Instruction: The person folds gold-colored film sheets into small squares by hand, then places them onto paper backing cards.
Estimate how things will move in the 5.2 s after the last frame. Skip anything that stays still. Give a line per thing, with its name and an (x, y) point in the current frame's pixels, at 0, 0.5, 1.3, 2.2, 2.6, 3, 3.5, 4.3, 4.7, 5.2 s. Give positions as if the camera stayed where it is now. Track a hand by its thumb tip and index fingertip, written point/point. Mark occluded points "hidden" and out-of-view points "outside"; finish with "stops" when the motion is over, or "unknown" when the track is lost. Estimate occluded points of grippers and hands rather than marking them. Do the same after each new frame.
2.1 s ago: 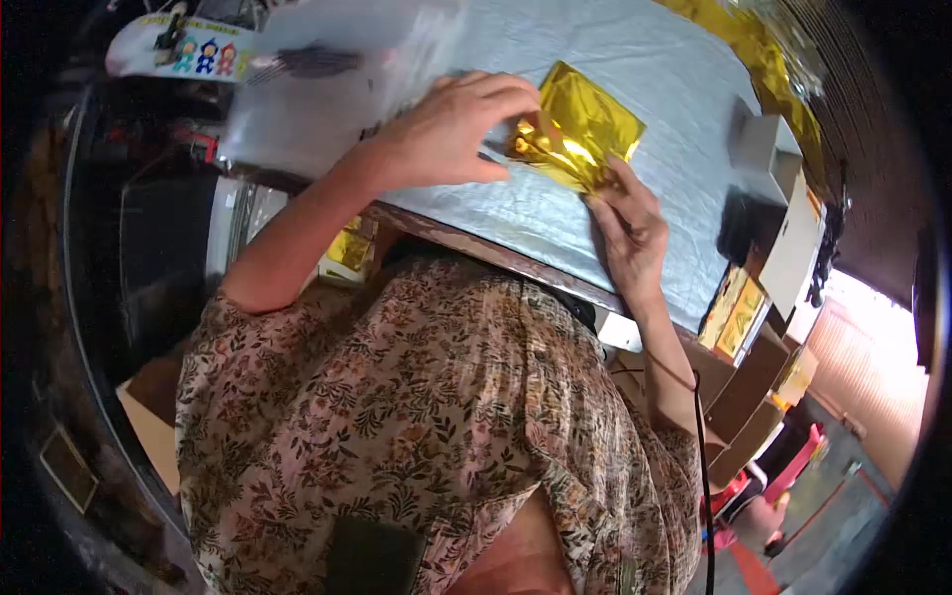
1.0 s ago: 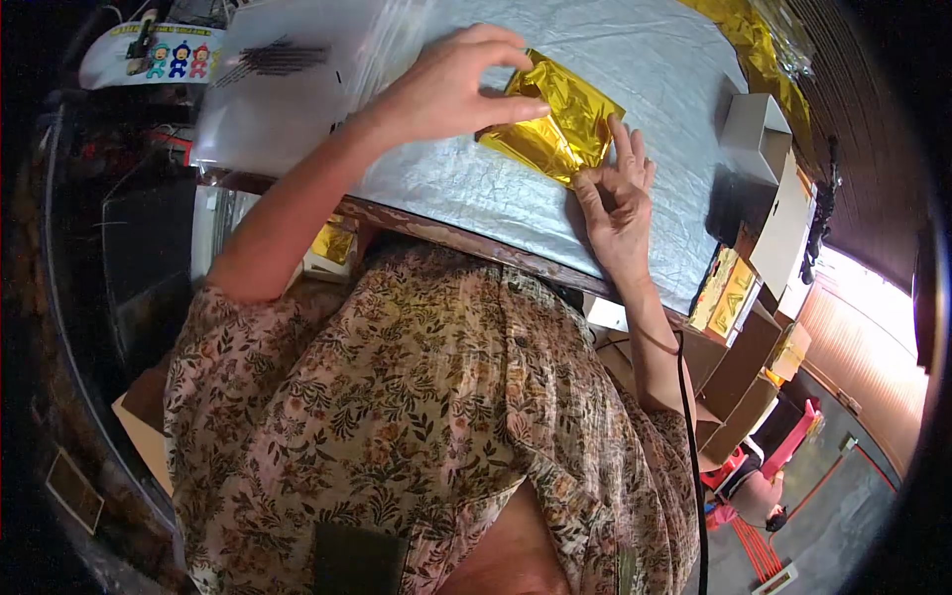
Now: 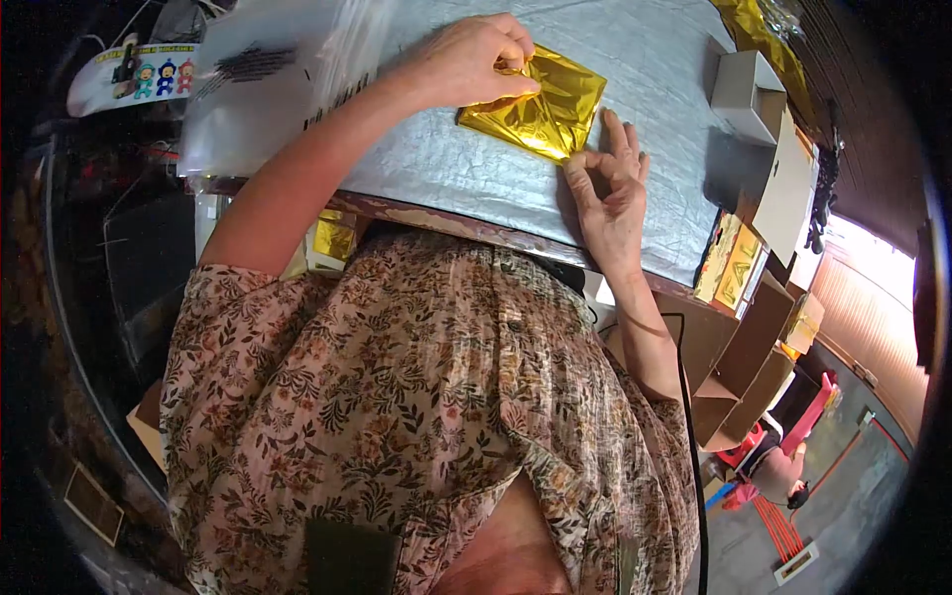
gold foil sheet: (537, 103) (537, 107) (530, 93) (537, 97) (537, 101) (542, 97) (572, 111) (602, 152) (603, 158) (605, 80)
left hand: (530, 87)/(505, 75) (529, 87)/(507, 73) (491, 110)/(474, 34) (503, 132)/(531, 81) (487, 147)/(525, 102) (502, 123)/(507, 126) (545, 84)/(556, 67) (600, 150)/(609, 131) (604, 153)/(616, 138) (573, 47)/(569, 27)
right hand: (564, 166)/(569, 164) (541, 167)/(574, 122) (503, 191)/(526, 118) (520, 172)/(540, 117) (538, 159)/(536, 124) (521, 152)/(533, 121) (625, 125)/(611, 118) (685, 143)/(665, 140) (683, 147)/(668, 142) (644, 142)/(656, 133)

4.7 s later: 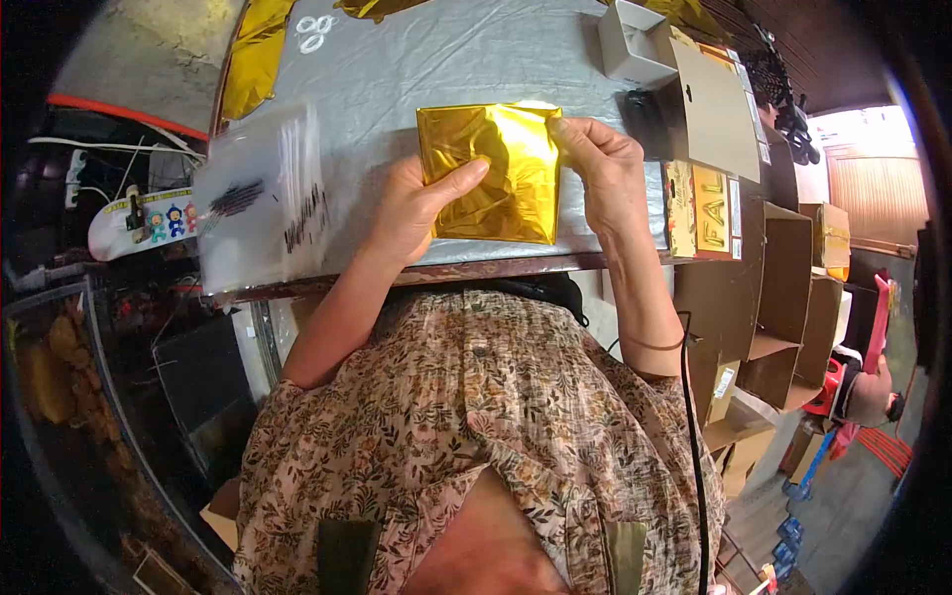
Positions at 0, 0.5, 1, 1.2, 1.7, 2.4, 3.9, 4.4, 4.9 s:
gold foil sheet: (489, 173) (472, 110) (450, 144) (453, 144) (459, 177) (463, 177) stops
left hand: (480, 168)/(491, 152) (439, 98)/(438, 83) (416, 102)/(421, 86) (415, 102)/(422, 86) (424, 118)/(431, 98) (404, 126)/(417, 111) (484, 150)/(497, 119) (470, 138)/(479, 114) (429, 148)/(436, 136)
right hand: (556, 126)/(546, 129) (524, 142)/(524, 129) (467, 187)/(476, 135) (478, 197)/(483, 135) (517, 224)/(480, 159) (510, 155)/(521, 136) (516, 155)/(520, 131) (522, 156)/(510, 133) (524, 155)/(508, 131)

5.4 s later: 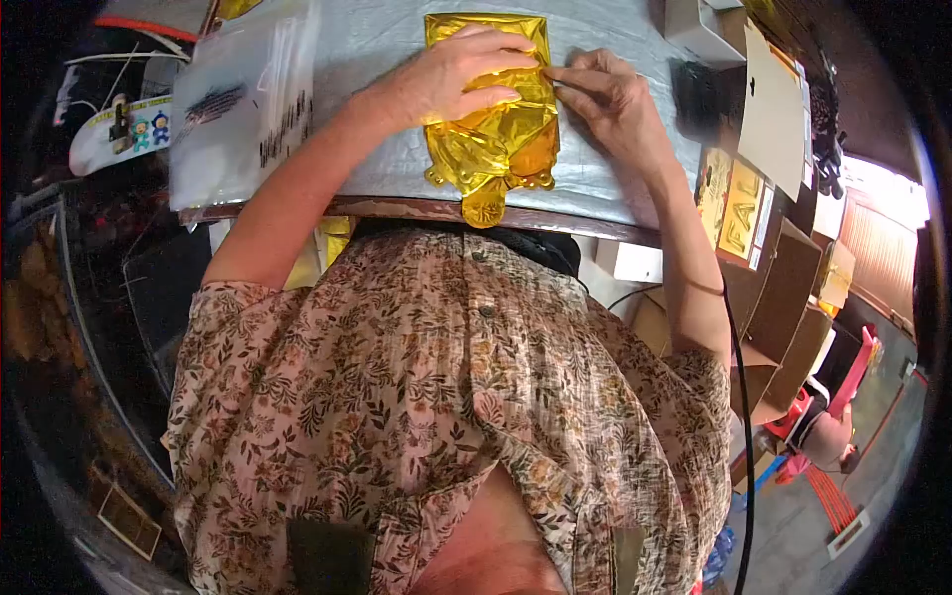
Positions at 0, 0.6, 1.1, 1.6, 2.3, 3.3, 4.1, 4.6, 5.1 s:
gold foil sheet: (489, 112) (488, 112) (490, 113) (488, 96) (489, 90) (488, 72) (486, 66) (492, 50) (488, 73)
left hand: (509, 92)/(534, 61) (509, 97)/(533, 61) (511, 104)/(533, 67) (539, 190)/(532, 151) (521, 138)/(500, 130) (501, 109)/(493, 97) (513, 143)/(506, 123) (505, 94)/(495, 95) (518, 79)/(486, 77)
right hand: (569, 94)/(554, 69) (580, 112)/(556, 105) (579, 112)/(555, 107) (579, 120)/(557, 107) (565, 125)/(561, 111) (553, 118)/(555, 109) (554, 114)/(552, 100) (561, 118)/(555, 105) (553, 112)/(554, 103)

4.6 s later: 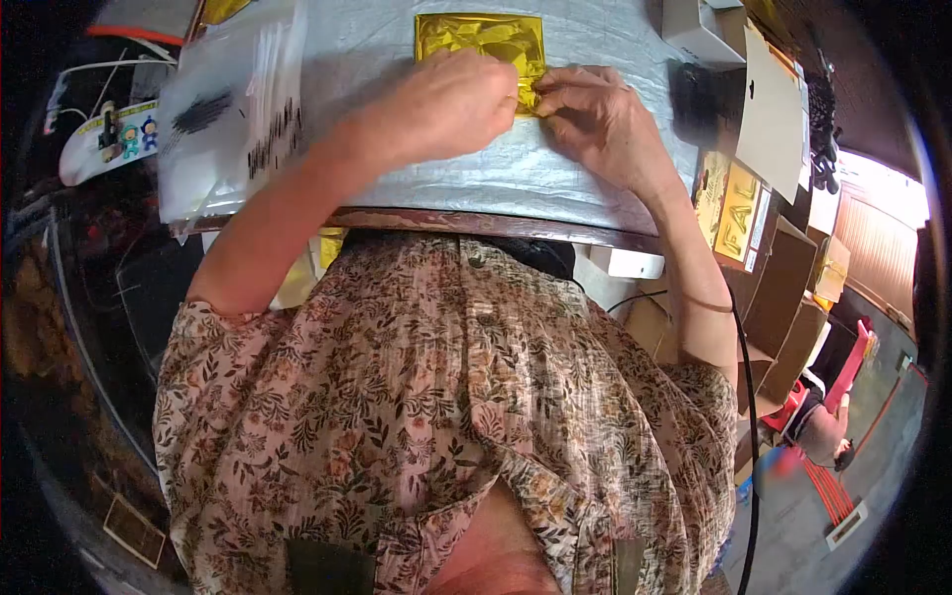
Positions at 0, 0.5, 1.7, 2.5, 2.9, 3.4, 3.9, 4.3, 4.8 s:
gold foil sheet: (483, 54) (480, 78) (471, 68) (479, 72) (480, 72) (483, 78) (485, 75) (471, 75) (467, 73)
left hand: (498, 100)/(487, 100) (511, 85)/(477, 82) (441, 119)/(409, 110) (481, 92)/(478, 60) (494, 87)/(483, 59) (493, 80)/(472, 61) (489, 81)/(471, 61) (438, 76)/(428, 14) (445, 92)/(417, 7)
right hand: (556, 123)/(549, 110) (547, 117)/(548, 107) (543, 118)/(545, 112) (540, 125)/(544, 116) (540, 126)/(545, 116) (539, 123)/(547, 121) (475, 173)/(498, 84) (477, 173)/(500, 88) unknown

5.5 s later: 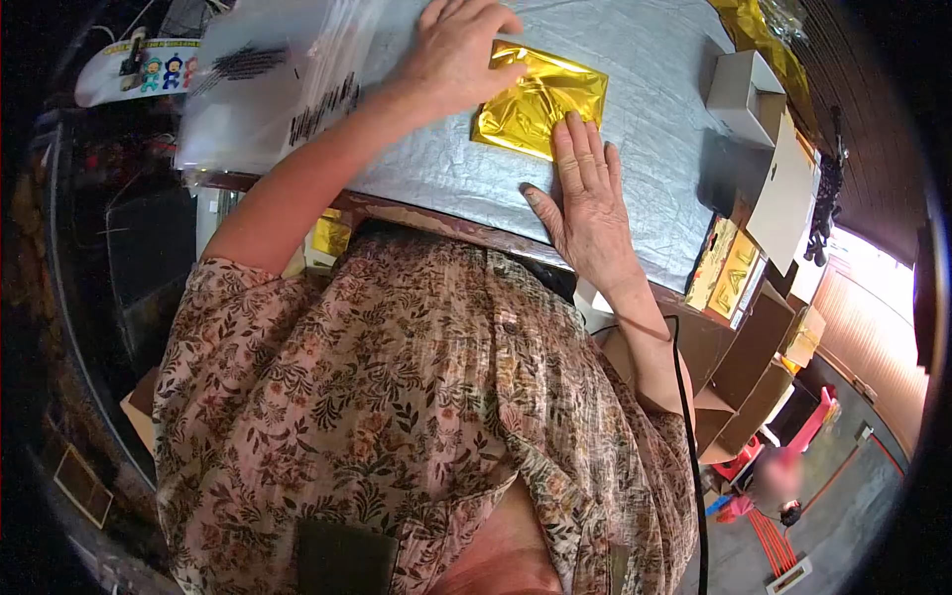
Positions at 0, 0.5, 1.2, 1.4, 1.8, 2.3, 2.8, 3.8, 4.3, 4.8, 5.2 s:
gold foil sheet: (541, 103) (550, 105) (544, 101) (546, 103) (544, 102) (550, 107) (549, 111) (591, 118) (646, 157) (696, 213) (699, 214)
left hand: (517, 60)/(507, 35) (559, 137)/(580, 74) (549, 129)/(563, 68) (549, 131)/(563, 68) (545, 129)/(564, 68) (546, 130)/(562, 68) (543, 125)/(567, 61) (538, 55)/(573, 69) (641, 162)/(650, 147) (705, 205)/(707, 199) (710, 185)/(715, 181)
right hand: (527, 192)/(562, 123) (527, 192)/(563, 126) (551, 116)/(582, 72) (560, 112)/(588, 70) (556, 114)/(583, 67) (595, 154)/(597, 107) (570, 172)/(559, 137) (626, 166)/(618, 163) (673, 202)/(669, 192) (707, 251)/(707, 243) (711, 247)/(711, 243)

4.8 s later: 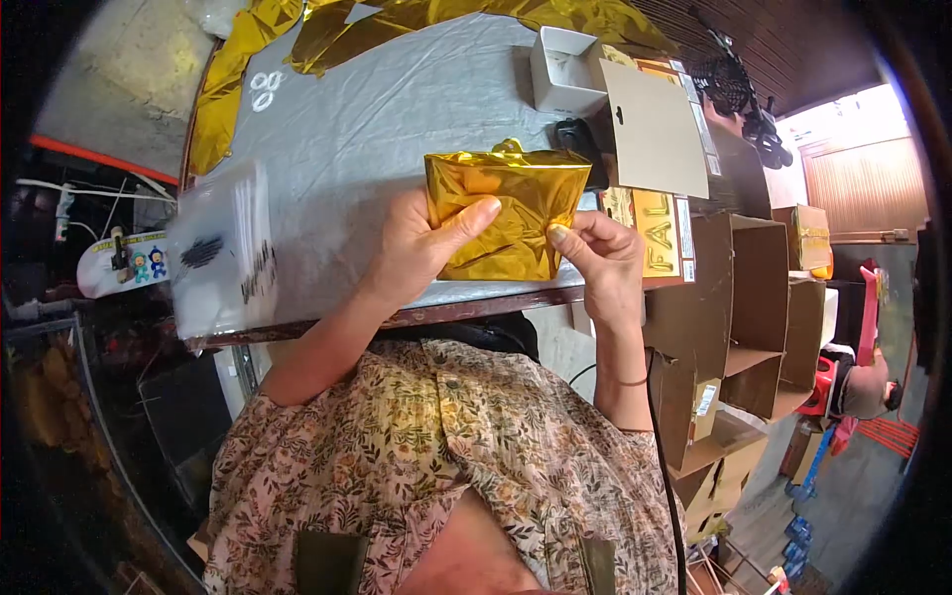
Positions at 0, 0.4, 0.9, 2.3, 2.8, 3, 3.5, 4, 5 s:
gold foil sheet: (506, 213) (514, 210) (529, 223) (660, 225) (687, 227) (679, 206) (547, 187) (426, 215) (403, 229)
paper backing card: (656, 128) (656, 128) (656, 128) (656, 128) (655, 121) (635, 132) (543, 165) (438, 196) (416, 223)
left hand: (488, 204)/(504, 195) (492, 184)/(507, 175) (513, 194)/(525, 192) (607, 132)/(594, 151) (628, 122)/(617, 122) (615, 118)/(614, 119) (444, 180)/(479, 155) (390, 236)/(406, 216) (374, 252)/(383, 231)
right hand: (549, 234)/(550, 227) (556, 227)/(558, 224) (600, 185)/(581, 183) (691, 257)/(685, 250) (717, 259)/(710, 246) (712, 244)/(704, 228) (609, 218)/(601, 208) (485, 216)/(487, 230) (455, 229)/(452, 221)

